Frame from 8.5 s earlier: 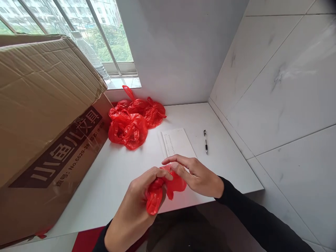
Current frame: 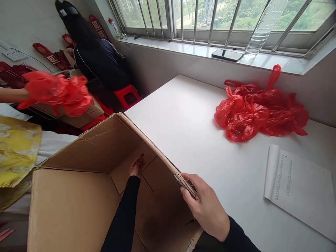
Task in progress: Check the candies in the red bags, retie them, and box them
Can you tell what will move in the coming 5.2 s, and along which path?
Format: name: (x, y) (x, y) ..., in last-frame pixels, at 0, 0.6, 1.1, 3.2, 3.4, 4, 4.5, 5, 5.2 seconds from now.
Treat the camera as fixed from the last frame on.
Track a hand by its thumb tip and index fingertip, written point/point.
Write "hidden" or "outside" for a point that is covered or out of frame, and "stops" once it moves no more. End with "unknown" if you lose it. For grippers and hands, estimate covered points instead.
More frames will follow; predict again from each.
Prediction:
large cardboard box: (113, 193) (112, 192) (116, 192) (186, 135) outside stops
small red tag with strap: (142, 157) (123, 146) (112, 130) (188, 90) (188, 90) (188, 90) hidden hidden hidden
red plastic bag of candies: hidden hidden (232, 108) (232, 108) (241, 101) (263, 142) (264, 180) (289, 194) (293, 195)
smaller red plastic bag of candies: hidden hidden hidden hidden hidden (278, 117) (266, 153) (277, 152) (277, 152)
left hand: (138, 157)/(139, 156) (122, 149)/(123, 147) (111, 135)/(109, 133) (206, 125)/(207, 118) (233, 113)/(230, 99) (253, 139)/(240, 136) (243, 155)/(236, 148) (248, 165)/(248, 160) (261, 187)/(264, 179)
right hand: (185, 188)/(179, 178) (185, 188)/(178, 177) (184, 188)/(178, 178) (183, 191)/(183, 169) (227, 196)/(223, 179) (309, 213)/(287, 197) (271, 187)/(265, 180) (303, 202)/(285, 197) (304, 200)/(284, 197)

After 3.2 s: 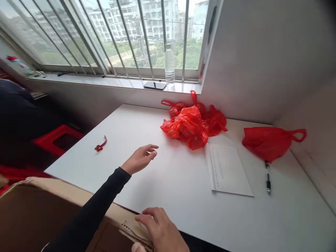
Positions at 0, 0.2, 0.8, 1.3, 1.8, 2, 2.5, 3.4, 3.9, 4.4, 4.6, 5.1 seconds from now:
large cardboard box: (68, 220) (211, 224) stops
red plastic bag of candies: (170, 129) (174, 125) (192, 157) (205, 189) (222, 192) (224, 191) (225, 191) (231, 200) (238, 196) (252, 202) (255, 203) (271, 207)
smaller red plastic bag of candies: hidden hidden (187, 136) (192, 165) stops
left hand: (157, 153)/(156, 146) (175, 134)/(170, 124) (189, 155)/(183, 154) (188, 171)/(185, 165) (193, 179)/(195, 173) (207, 194)/(209, 184) (207, 181)/(207, 180) (212, 198)/(210, 200) (214, 192)/(212, 189) (221, 195)/(206, 188) (219, 192)/(208, 190) (218, 190)/(203, 181)
right hand: outside/(138, 219) (185, 224)/(178, 206) (238, 199)/(227, 191) (216, 189)/(211, 185) (234, 190)/(227, 192) (234, 188)/(226, 192) (229, 199)/(227, 189) (240, 207)/(238, 207) (246, 202)/(243, 198) (267, 224)/(264, 217) (272, 221)/(269, 220) (307, 243)/(312, 220)

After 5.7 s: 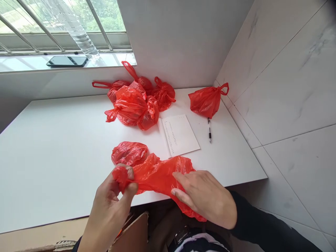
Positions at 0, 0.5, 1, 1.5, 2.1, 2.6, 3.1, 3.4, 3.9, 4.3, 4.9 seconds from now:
red plastic bag of candies: (164, 176) (169, 173) (169, 170) (169, 173) (170, 174) (172, 176) (172, 178) (170, 178) (165, 179) (171, 188) (163, 189)
left hand: (138, 176)/(132, 183) (150, 168)/(142, 184) unknown
right hand: (176, 189)/(181, 190) (172, 197)/(159, 194) (192, 173)/(183, 164) (192, 182)/(182, 171) (188, 179)/(180, 176) (171, 190)/(164, 181) (192, 187)/(185, 181) (203, 183)/(191, 168) (227, 169)/(222, 163) (193, 191)/(174, 176) (175, 204)/(163, 174)

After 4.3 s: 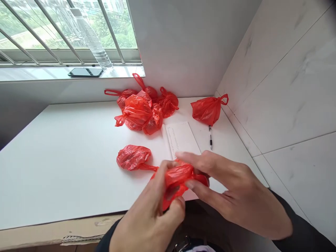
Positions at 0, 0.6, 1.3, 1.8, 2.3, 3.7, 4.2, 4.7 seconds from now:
red plastic bag of candies: (176, 182) (171, 182) (172, 186) (172, 180) (175, 184) hidden outside outside
left hand: (180, 188)/(179, 176) (188, 189)/(186, 205) (159, 177)/(170, 173) (154, 181)/(165, 160) (166, 186)/(171, 179) unknown
right hand: (195, 184)/(180, 169) (180, 190)/(171, 166) (173, 170)/(164, 169) (183, 162)/(181, 163) (184, 173)/(178, 162) (198, 175)/(198, 170) unknown

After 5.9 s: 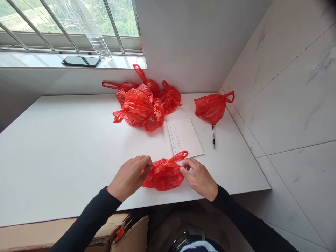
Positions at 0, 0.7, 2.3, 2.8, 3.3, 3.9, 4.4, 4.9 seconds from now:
smaller red plastic bag of candies: (164, 175) (170, 174) (167, 176) (164, 178) (161, 179) (165, 182) (165, 185) (168, 185)
left hand: (151, 167)/(151, 173) (159, 168)/(160, 159) (146, 175)/(149, 165) (149, 175)/(147, 170) (148, 169)/(148, 169) (147, 173)/(147, 163) (149, 178)/(152, 175) (153, 177)/(151, 173)
right hand: (181, 169)/(181, 171) (187, 169)/(185, 165) (185, 168)/(184, 167) (177, 184)/(166, 174) (161, 187)/(155, 176) (174, 185)/(166, 173) (182, 197)/(170, 187) (188, 194)/(181, 184)

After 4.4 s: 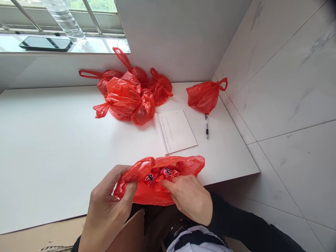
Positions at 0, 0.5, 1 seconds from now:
smaller red plastic bag of candies: (159, 180) (162, 179) (166, 183)
left hand: (137, 177)/(140, 173) (140, 176)/(139, 171) (110, 180)/(134, 180)
right hand: (176, 190)/(163, 182) (181, 187)/(174, 178) (208, 168)/(203, 167)

